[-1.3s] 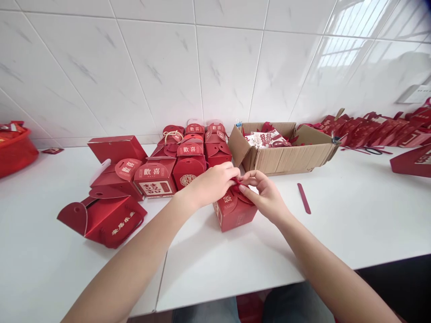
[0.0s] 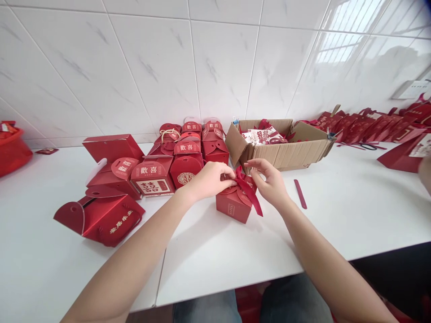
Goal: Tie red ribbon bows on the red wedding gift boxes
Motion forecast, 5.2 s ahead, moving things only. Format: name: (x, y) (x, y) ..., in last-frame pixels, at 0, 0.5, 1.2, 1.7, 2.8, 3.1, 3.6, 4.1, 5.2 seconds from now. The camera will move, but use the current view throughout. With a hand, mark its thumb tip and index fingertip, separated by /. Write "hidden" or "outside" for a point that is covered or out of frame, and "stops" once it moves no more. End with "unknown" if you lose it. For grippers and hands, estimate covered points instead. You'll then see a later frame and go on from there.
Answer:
red satin ribbon: (242, 181) (240, 185) (240, 185) (238, 191) stops
left hand: (236, 183)/(236, 183) (233, 188)/(231, 189) (232, 185)/(233, 183) (228, 188)/(233, 187) (235, 186)/(232, 187) (232, 185)/(228, 184) (238, 182)/(229, 184) (237, 193)/(230, 193) (245, 175)/(228, 189)
right hand: (252, 171)/(247, 165) (249, 183)/(246, 174) (247, 179)/(241, 178) (250, 193)/(242, 190) (254, 187)/(240, 191) (260, 192)/(241, 193) (254, 184)/(240, 185) (251, 178)/(241, 180) (250, 180)/(244, 173)

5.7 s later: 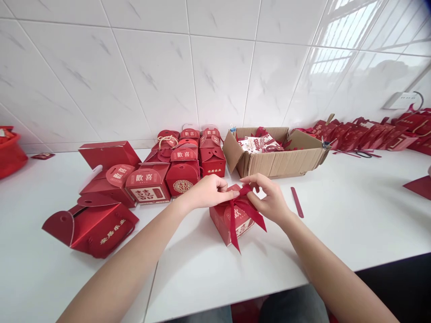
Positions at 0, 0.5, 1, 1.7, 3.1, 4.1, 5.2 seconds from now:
red gift box with square double-happiness emblem: (233, 218) (233, 216) (233, 216) (237, 221) (238, 220) (241, 220) (243, 223)
red satin ribbon: (238, 196) (238, 199) (240, 197) (241, 201) (240, 200) (250, 199) (252, 204)
left hand: (241, 194)/(215, 193) (238, 203)/(214, 193) (241, 197)/(214, 192) (241, 203)/(216, 197) (240, 196)/(218, 198) (250, 200)/(241, 203) (253, 205)/(244, 206)
right hand: (251, 192)/(242, 185) (257, 193)/(247, 182) (251, 193)/(245, 183) (246, 187)/(252, 188) (242, 199)/(239, 200) (252, 179)/(252, 184) (279, 184)/(278, 198)

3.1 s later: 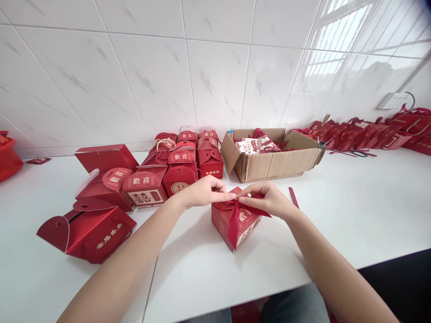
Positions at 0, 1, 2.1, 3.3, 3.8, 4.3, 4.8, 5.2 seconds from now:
red gift box with square double-happiness emblem: (236, 222) (238, 221) (240, 224) (241, 222) (243, 224) (359, 182) (346, 175) (339, 156)
red satin ribbon: (237, 202) (247, 200) (249, 205) (243, 205) (244, 206) (362, 166) (351, 163) (344, 147)
left hand: (237, 198)/(216, 200) (247, 201)/(238, 204) (250, 206)/(242, 208) (231, 184)/(228, 191) (236, 198)/(237, 195) (211, 210)/(209, 201) (195, 203)/(182, 181) (122, 211)/(57, 196)
right hand: (240, 200)/(236, 202) (249, 180)/(249, 185) (276, 184)/(276, 199) (279, 220)/(279, 205) (237, 245)/(254, 207) (341, 186)/(381, 183) (337, 178)/(372, 179) (323, 181)/(331, 179)

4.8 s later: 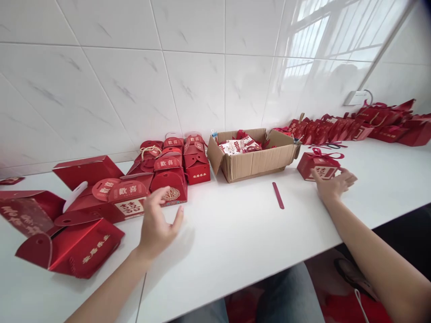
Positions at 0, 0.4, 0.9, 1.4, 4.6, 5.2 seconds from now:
red gift box with square double-happiness emblem: (319, 167) (310, 149) stops
red satin ribbon: (321, 156) (311, 141) stops
red gift box with round gold emblem and cord handle: (76, 248) (76, 248) (65, 254) (77, 257) (214, 213) (214, 212)
left hand: (181, 207)/(167, 187) (108, 223)/(37, 213) (97, 246)/(15, 251) (90, 260)/(45, 255) (210, 223)/(200, 194) (210, 225)/(200, 195)
right hand: (312, 170)/(341, 169) (302, 175)/(309, 172) (306, 177)/(308, 176) (308, 176)/(310, 175) (242, 159)/(247, 150) (242, 154)/(247, 156)

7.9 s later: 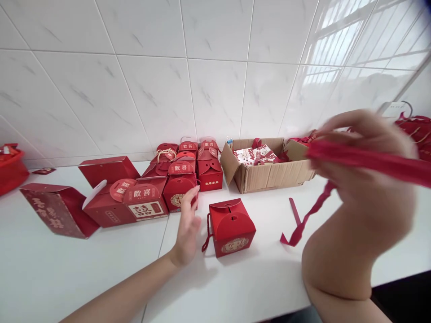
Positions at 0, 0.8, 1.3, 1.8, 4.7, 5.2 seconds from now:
red gift box with round gold emblem and cord handle: (232, 228) (232, 228) (232, 228) (233, 227) (219, 240) (225, 234)
red satin ribbon: (328, 188) (264, 187) (257, 204) (281, 199) (240, 219) (240, 215)
left hand: (196, 210)/(198, 188) (222, 189)/(219, 195) (225, 185)/(221, 166) (244, 243)/(237, 206) (226, 206)/(222, 210) (219, 180)/(215, 188)
right hand: (296, 163)/(299, 156) (267, 180)/(259, 175) (238, 196)/(244, 204) (275, 160)/(296, 182) (255, 278)/(232, 287) (233, 191)/(233, 195)

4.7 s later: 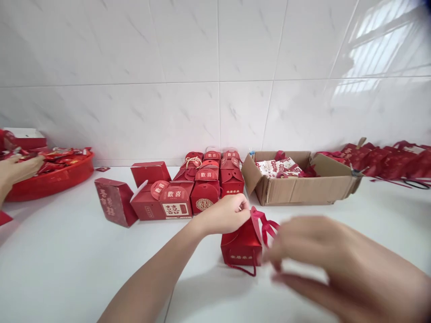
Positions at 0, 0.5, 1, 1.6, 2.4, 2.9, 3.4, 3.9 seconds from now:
red gift box with round gold emblem and cord handle: (242, 244) (251, 237) (251, 237) (244, 238) (245, 240) (244, 240) (245, 241) (243, 238)
red satin ribbon: (264, 226) (264, 223) (269, 210) (271, 220) (259, 229) (259, 229) (259, 230) (243, 217)
left hand: (249, 213)/(245, 216) (246, 187)/(241, 194) (241, 185)/(238, 191) (239, 229)/(219, 230) (227, 227)/(215, 237) (232, 224)/(217, 222) (226, 216)/(219, 220) (178, 147)/(183, 154)
right hand: (279, 277)/(258, 280) (257, 199)/(257, 203) (261, 193)/(255, 196) (265, 180)/(271, 192) (239, 209)/(243, 216) (236, 213)/(238, 219) (236, 212)/(239, 218) (274, 246)/(271, 231)

